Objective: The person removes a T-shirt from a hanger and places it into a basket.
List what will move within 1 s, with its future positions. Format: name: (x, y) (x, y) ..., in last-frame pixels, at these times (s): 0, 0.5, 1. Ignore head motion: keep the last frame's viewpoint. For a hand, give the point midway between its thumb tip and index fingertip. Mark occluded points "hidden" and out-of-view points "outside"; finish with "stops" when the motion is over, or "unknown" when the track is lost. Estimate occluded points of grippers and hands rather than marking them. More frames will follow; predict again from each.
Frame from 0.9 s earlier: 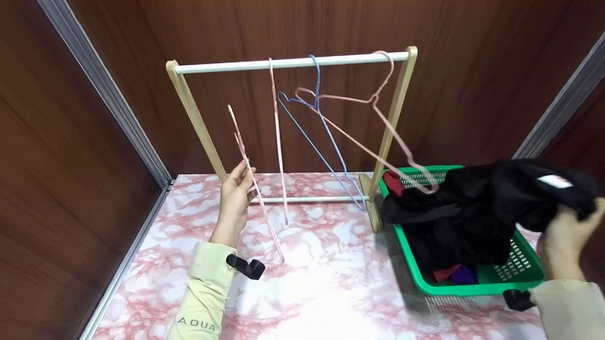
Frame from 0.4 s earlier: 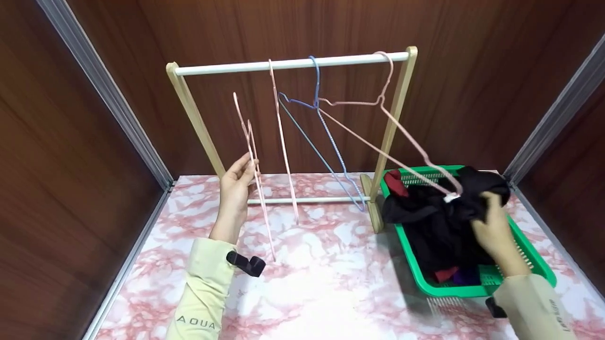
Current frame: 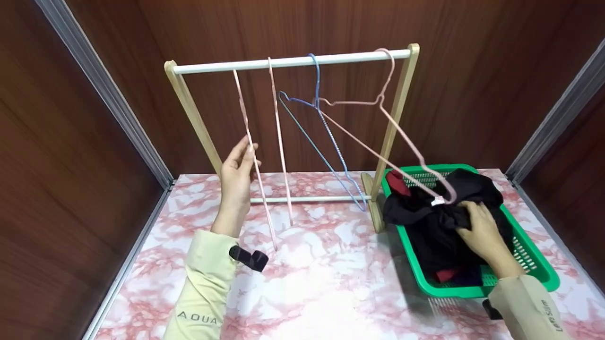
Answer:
light pink hanger: (255, 162) (244, 146) (243, 148)
left hand: (255, 140) (244, 122) (242, 125)

